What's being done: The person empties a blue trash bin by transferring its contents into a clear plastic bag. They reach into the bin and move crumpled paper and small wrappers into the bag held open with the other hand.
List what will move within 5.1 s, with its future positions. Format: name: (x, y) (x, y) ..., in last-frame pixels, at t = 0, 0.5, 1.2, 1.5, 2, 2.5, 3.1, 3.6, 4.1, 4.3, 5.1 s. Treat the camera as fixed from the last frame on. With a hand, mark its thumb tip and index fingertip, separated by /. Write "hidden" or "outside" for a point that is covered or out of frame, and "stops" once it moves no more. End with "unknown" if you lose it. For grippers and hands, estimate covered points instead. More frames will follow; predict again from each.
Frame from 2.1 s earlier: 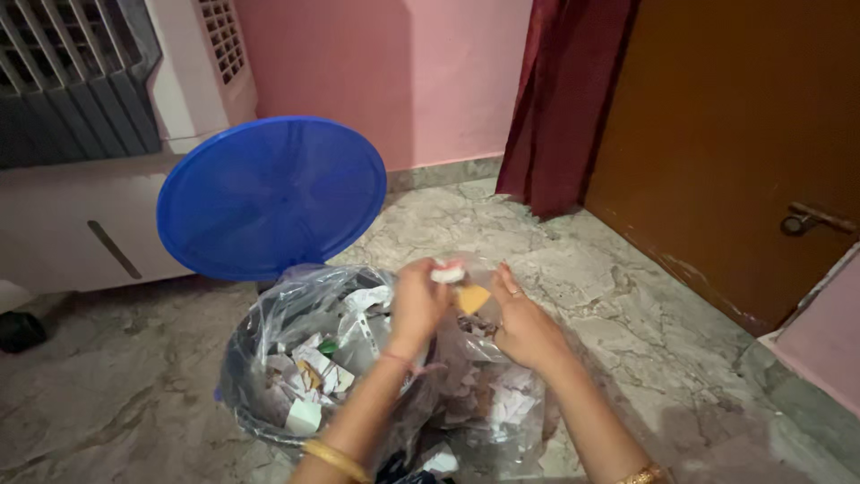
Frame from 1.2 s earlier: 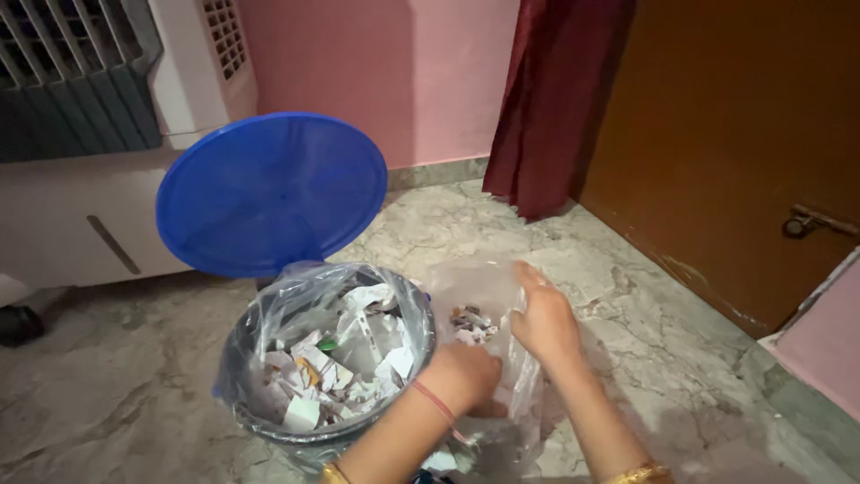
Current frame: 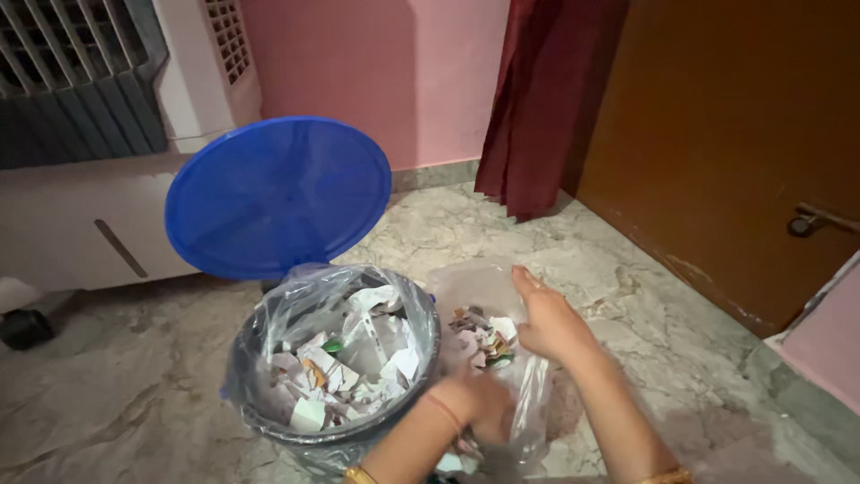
handful of white and yellow paper: hidden hidden hidden (394, 376) (386, 357) (439, 292) (482, 353) stops
small handful of white paper scraps: hidden hidden hidden hidden hidden hidden hidden hidden (378, 392) (372, 376) (443, 303)
left hand: (492, 448)/(495, 426) (432, 303)/(427, 301) (383, 396)/(417, 369) (382, 396)/(411, 381) (396, 346)/(402, 336) (441, 277)/(430, 266) (452, 292)/(445, 287) (391, 399)/(394, 364) (383, 399)/(380, 397) (388, 377)/(386, 376) (445, 298)/(439, 289)
right hand: (530, 323)/(516, 265) (543, 337)/(509, 284) (536, 324)/(522, 276) (535, 327)/(522, 278) (531, 322)/(519, 276) (529, 329)/(520, 282) (533, 324)/(518, 277) (533, 323)/(526, 274) (532, 334)/(528, 287) (528, 330)/(522, 282) (526, 331)/(517, 285)

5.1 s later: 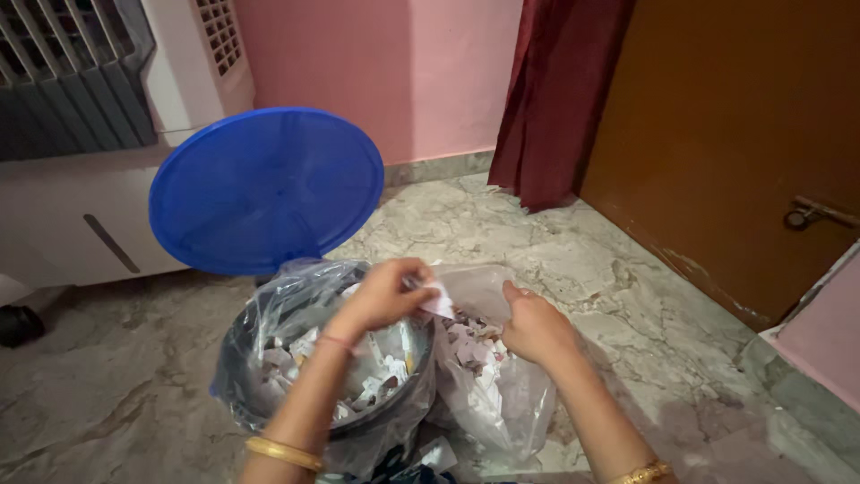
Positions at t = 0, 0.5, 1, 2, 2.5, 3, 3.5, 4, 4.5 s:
small handful of white paper scraps: (434, 298) (490, 378) (490, 378) (490, 378) hidden hidden hidden hidden hidden
crumpled clear plastic wrapper with paper: hidden hidden (367, 335) (385, 275) (428, 316) (430, 335) (429, 328) (452, 326) (474, 333)
left hand: (435, 293)/(429, 285) (408, 290)/(397, 280) (385, 361)/(373, 319) (378, 266)/(377, 234) (485, 304)/(473, 284) (515, 388)/(498, 347) (464, 342)/(468, 317) (493, 359)/(507, 346) (464, 330)/(462, 318)
right hand: (517, 326)/(509, 280) (519, 326)/(512, 280) (519, 326)/(509, 283) (518, 326)/(507, 281) (509, 314)/(503, 280) (516, 330)/(513, 284) (516, 309)/(508, 274) (519, 300)/(513, 271) (515, 299)/(508, 275)

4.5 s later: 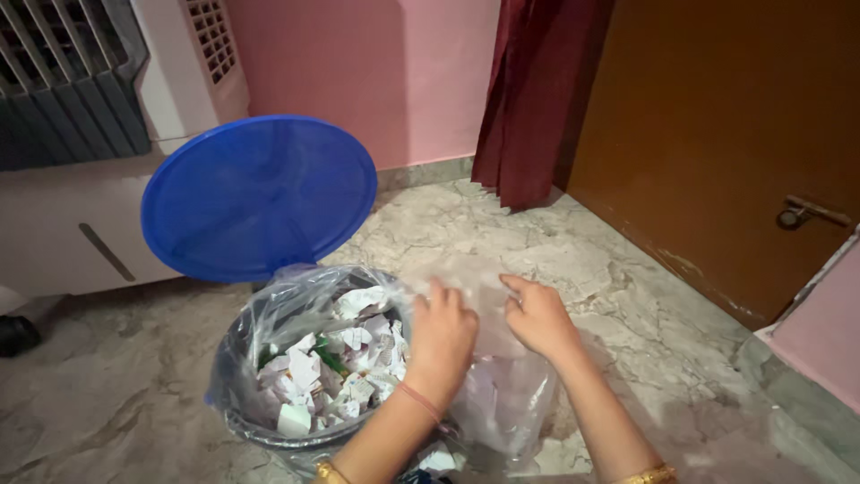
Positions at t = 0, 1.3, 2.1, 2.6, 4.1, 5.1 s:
clear plastic bag: (497, 371) (498, 366) (495, 353) (491, 366) stops
crumpled clear plastic wrapper with paper: (470, 336) (485, 350) (479, 353) stops
left hand: (460, 333)/(458, 321) (472, 359)/(464, 336) (411, 256)/(411, 255) (446, 356)/(437, 344) (372, 398)/(406, 356) (381, 341)/(376, 341)
right hand: (510, 302)/(504, 278) (546, 283)/(537, 254) (547, 283)/(534, 259) (533, 293)/(514, 263) (520, 300)/(503, 279) (513, 303)/(507, 281)

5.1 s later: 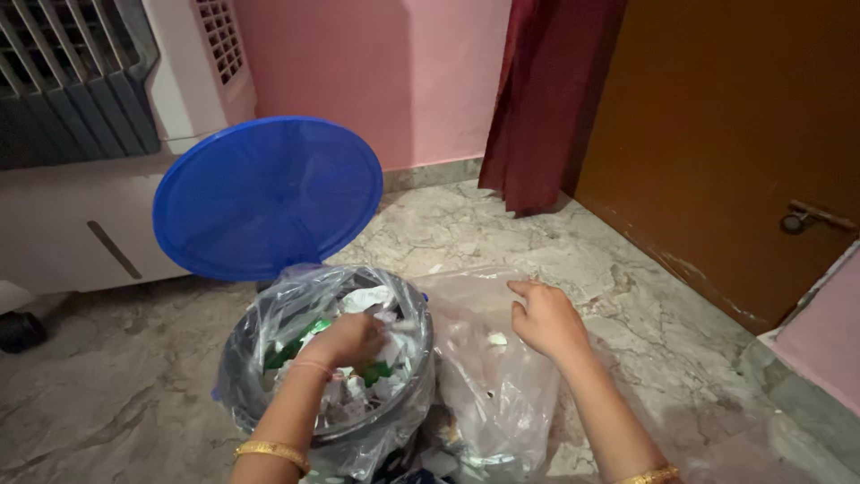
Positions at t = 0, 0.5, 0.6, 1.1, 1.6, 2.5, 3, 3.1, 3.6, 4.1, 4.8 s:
green snack wrapper with paper scraps: (322, 347) (360, 343) (368, 333) (448, 312) (448, 304) (466, 328) (495, 347) (494, 344) (496, 368) (501, 359) (489, 362)
left hand: (385, 341)/(380, 341) (380, 301)/(369, 305) (381, 288)/(373, 295) (471, 283)/(468, 285) (489, 360)/(494, 358) (444, 320)/(437, 288) (477, 367)/(484, 340) (472, 359)/(478, 325) (490, 420)/(466, 394) (487, 372)/(476, 353) (466, 342)/(460, 335)
right hand: (517, 304)/(511, 282) (516, 304)/(510, 284) (518, 305)/(511, 284) (524, 308)/(518, 295) (518, 299)/(511, 280) (519, 300)/(512, 282) (520, 295)/(511, 272) (521, 297)/(512, 273) (529, 297)/(520, 272) (528, 298)/(519, 272) (538, 291)/(527, 262)

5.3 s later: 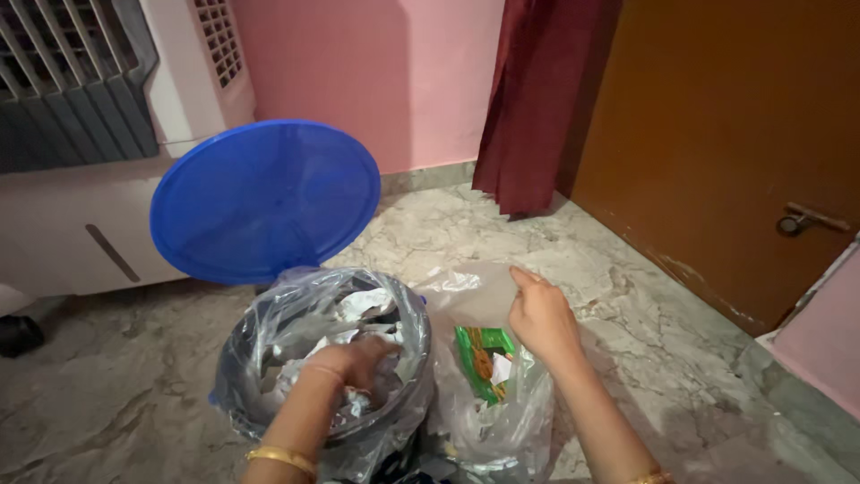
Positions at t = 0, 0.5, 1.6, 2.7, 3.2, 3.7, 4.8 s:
wad of crumpled white paper: (370, 363) (370, 377) (391, 298) (497, 372) stops
left hand: (378, 403)/(409, 349) (363, 406)/(377, 403) (374, 296)/(376, 288) (445, 338)/(444, 304) (467, 347)/(476, 327) (450, 360)/(447, 351) (358, 413)/(385, 384)

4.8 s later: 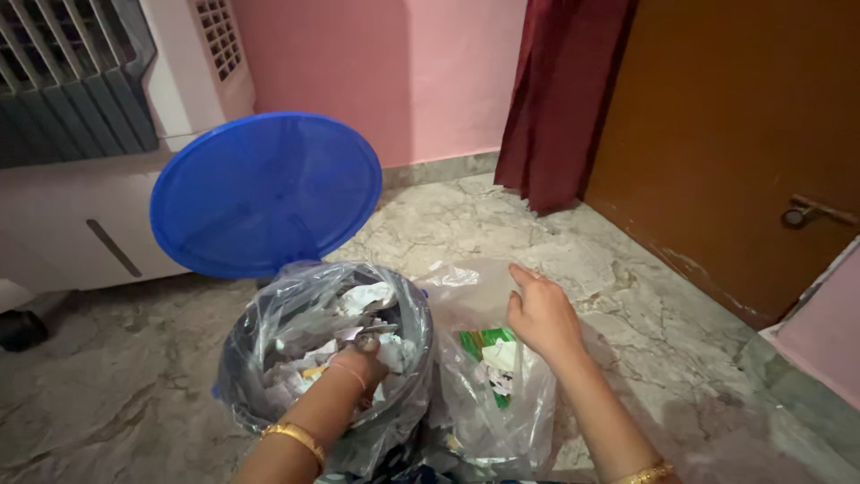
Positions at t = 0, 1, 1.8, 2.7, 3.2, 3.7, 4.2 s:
pinkish-white printed wrapper: (376, 350) (382, 306) (441, 272) (482, 355) (491, 364) stops
left hand: (360, 407)/(387, 378) (377, 309)/(376, 310) (439, 255)/(435, 254) (465, 354)/(494, 346) (367, 345)/(367, 336) (360, 409)/(403, 376) (365, 402)/(368, 401)

